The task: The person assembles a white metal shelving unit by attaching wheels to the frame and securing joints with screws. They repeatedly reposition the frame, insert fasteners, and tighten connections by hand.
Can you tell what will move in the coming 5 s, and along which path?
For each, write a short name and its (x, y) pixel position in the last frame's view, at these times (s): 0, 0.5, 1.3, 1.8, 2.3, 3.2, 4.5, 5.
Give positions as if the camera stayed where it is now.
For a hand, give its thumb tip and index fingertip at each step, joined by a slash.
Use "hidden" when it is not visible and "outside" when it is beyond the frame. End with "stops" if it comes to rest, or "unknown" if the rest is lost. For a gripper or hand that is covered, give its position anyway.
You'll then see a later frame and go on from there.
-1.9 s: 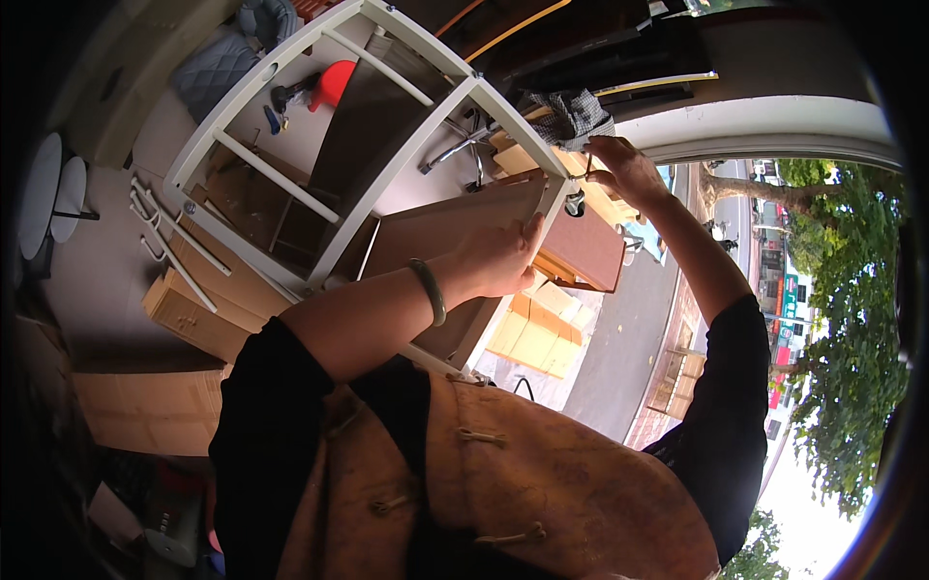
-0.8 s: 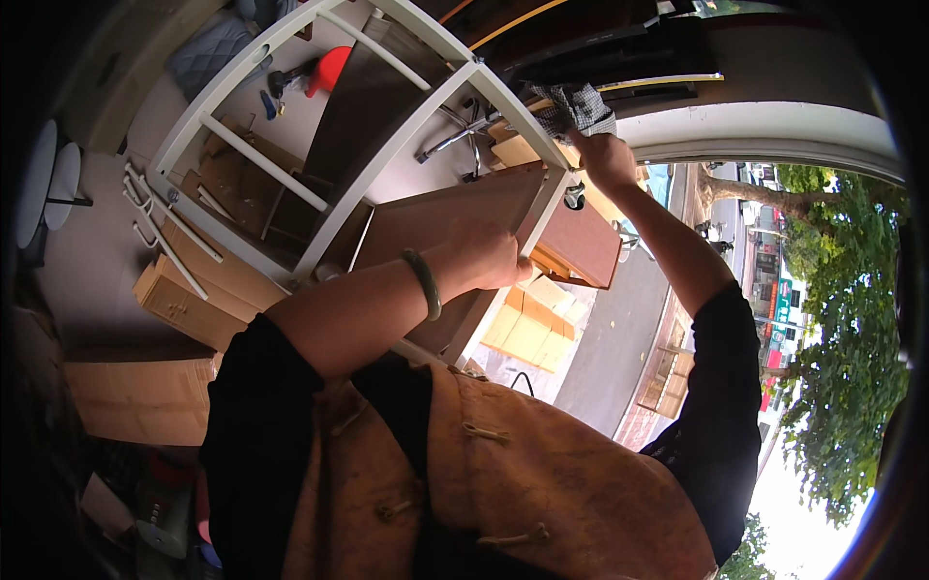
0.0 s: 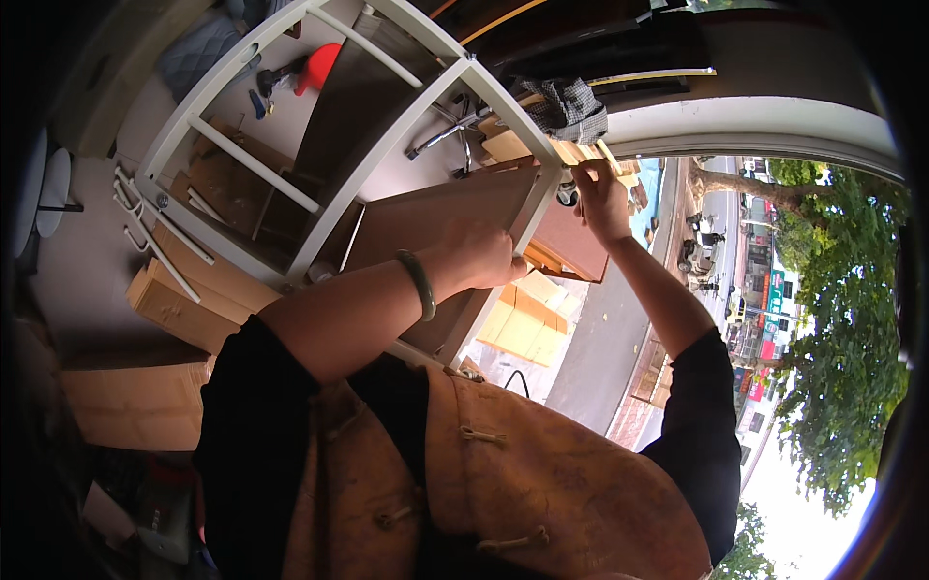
metal hex key: (575, 167) (570, 168) (573, 177) (574, 190) (576, 158) (560, 163) (572, 154) (565, 190)
right hand: (575, 172)/(576, 174) (575, 199)/(583, 174) (570, 172)/(584, 186) (579, 207)/(576, 173) (573, 135)/(580, 139) (555, 154)/(557, 165) (574, 161)/(572, 129) (578, 175)/(588, 164)

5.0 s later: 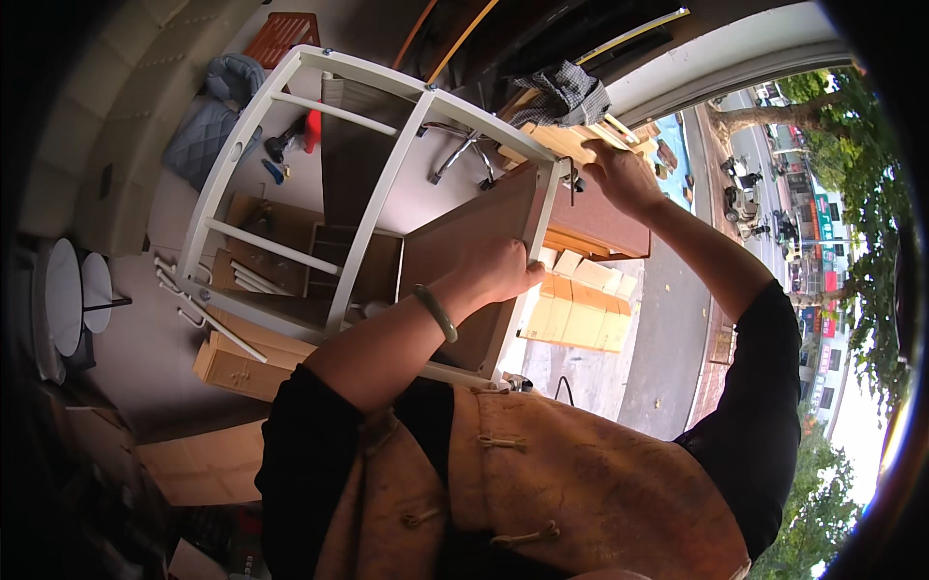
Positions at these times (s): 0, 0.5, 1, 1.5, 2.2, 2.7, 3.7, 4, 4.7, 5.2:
metal hex key: (572, 183) (575, 180) (570, 152) (568, 139) (567, 164) (560, 162) (535, 142) (546, 145) (556, 151) (561, 156)
right hand: (580, 165)/(586, 150) (585, 201)/(565, 159) (545, 122)/(563, 141) (576, 146)/(547, 121) (565, 169)/(580, 177) (554, 173)/(561, 154) (518, 114)/(545, 139) (535, 148)/(523, 119) (553, 153)/(553, 132) (559, 154)/(580, 168)

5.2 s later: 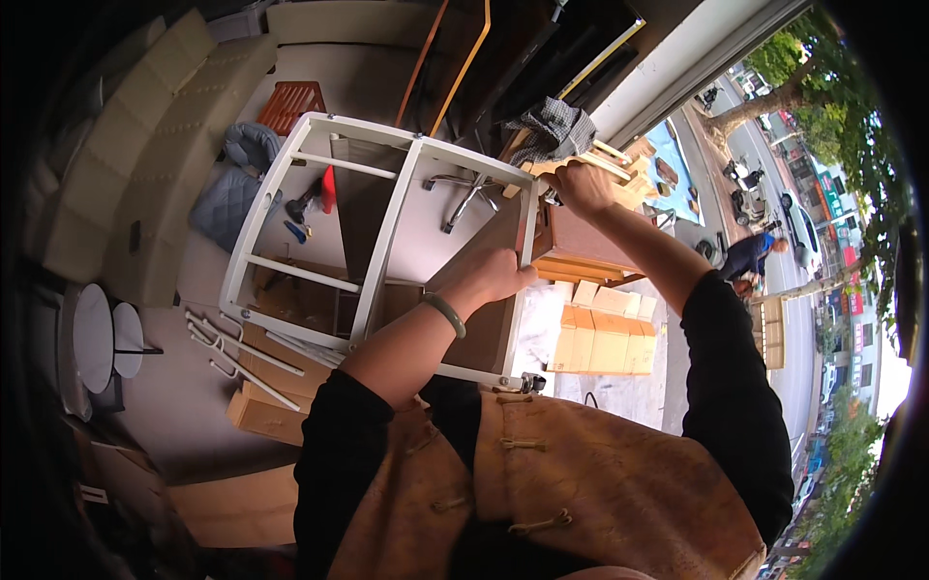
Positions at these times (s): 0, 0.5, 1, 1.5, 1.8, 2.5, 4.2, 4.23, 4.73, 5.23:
white metal shelving unit: (385, 244) (392, 243) (391, 245) (389, 249) (388, 246) (381, 271) (387, 263) stops
metal hex key: (544, 180) (548, 179) (555, 196) (553, 197) (545, 185) (516, 100) (403, 116) (403, 115) (412, 119) (435, 120)
left hand: (534, 271)/(503, 278) (538, 267)/(513, 274) (536, 272)/(509, 282) (534, 274)/(507, 284) (536, 276)/(510, 284) (344, 316)/(319, 296) (367, 349)/(330, 319) stops
right hand: (542, 178)/(564, 188) (539, 165)/(544, 191) (569, 206)/(552, 173) (556, 213)/(542, 175) (538, 210)/(546, 179) (522, 115)/(519, 112) (419, 119)/(420, 113) (418, 120)/(420, 113) (415, 121)/(421, 112) (427, 99)/(430, 117)

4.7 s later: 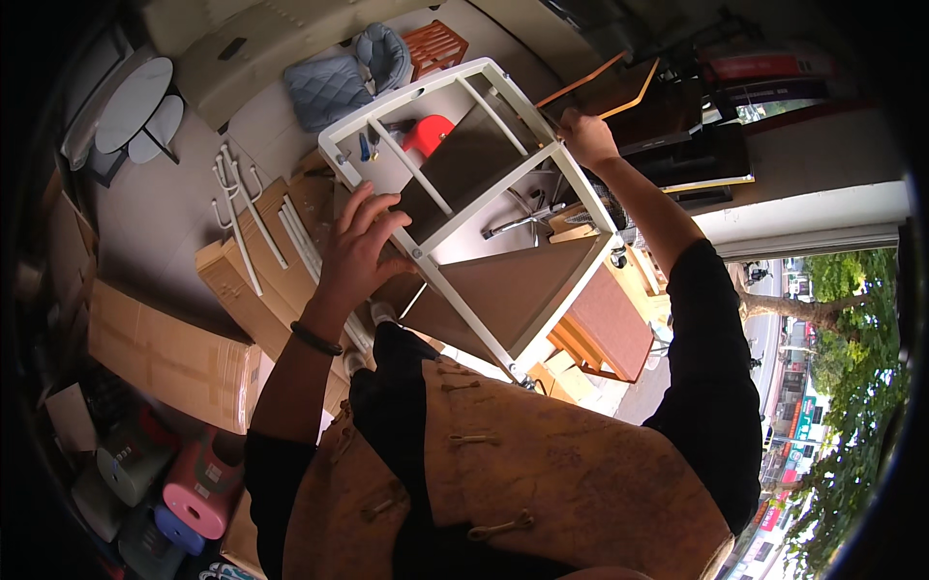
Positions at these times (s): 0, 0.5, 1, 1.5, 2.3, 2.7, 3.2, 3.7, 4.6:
metal hex key: (556, 126) (567, 140) (575, 154) (559, 127) (538, 107) (577, 148) (541, 115) (576, 155) (575, 147)
right hand: (557, 129)/(566, 126) (573, 121)/(565, 135) (582, 178)/(588, 179) (559, 106)/(562, 105) (533, 115)/(547, 106) (589, 148)/(591, 152) (535, 116)/(544, 111) (585, 167)/(586, 167) (586, 146)/(585, 158)

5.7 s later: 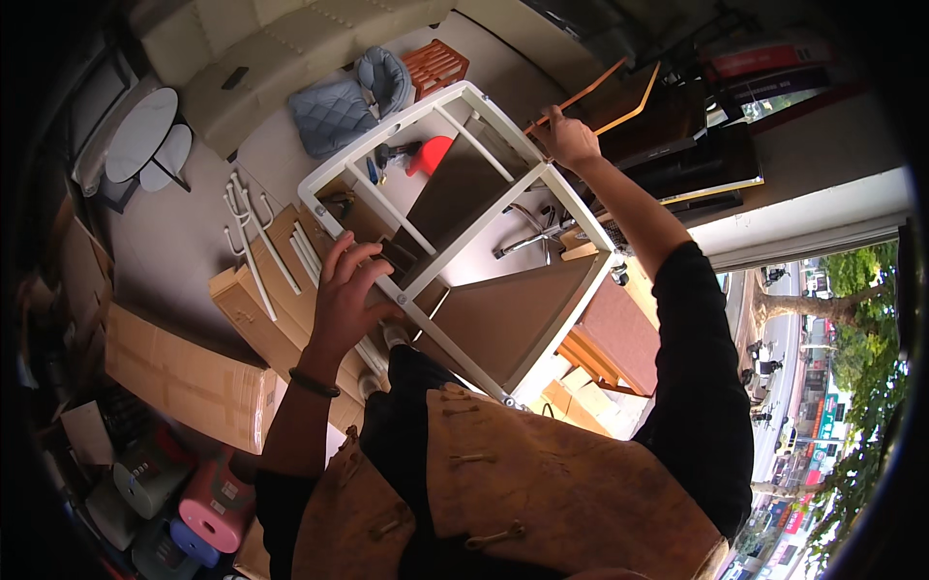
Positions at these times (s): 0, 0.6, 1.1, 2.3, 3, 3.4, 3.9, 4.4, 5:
white metal shelving unit: (466, 242) (467, 241) (463, 248) (444, 277) (444, 279) (444, 280) (445, 280) (439, 280) (434, 275)
metal hex key: (539, 125) (548, 157) (556, 165) (428, 282) (427, 289) (423, 289) (427, 289) (445, 278) (434, 288)
right hand: (533, 130)/(543, 125) (551, 165)/(545, 146) (550, 160)/(573, 169) (447, 268)/(429, 260) (447, 289)/(429, 285) (436, 293)/(427, 288) (427, 298)/(443, 292) (431, 285)/(459, 292) (430, 291)/(451, 296)

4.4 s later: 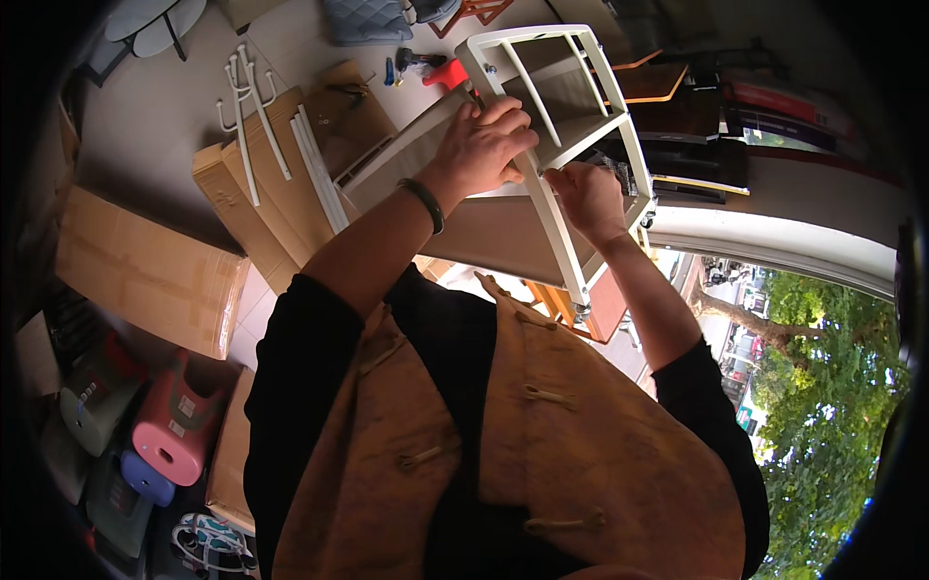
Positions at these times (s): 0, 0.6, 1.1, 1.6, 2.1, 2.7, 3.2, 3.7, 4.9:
metal hex key: (557, 171) (549, 177) (565, 178) (500, 70) (497, 68) (497, 66) (497, 67) (517, 94) (462, 28)
right hand: (547, 173)/(562, 187) (549, 177)/(559, 188) (580, 151)/(581, 168) (511, 70)/(510, 64) (518, 69)/(510, 66) (516, 70)/(505, 62) (504, 72)/(498, 69) (528, 102)/(508, 89) (454, 82)/(464, 59)

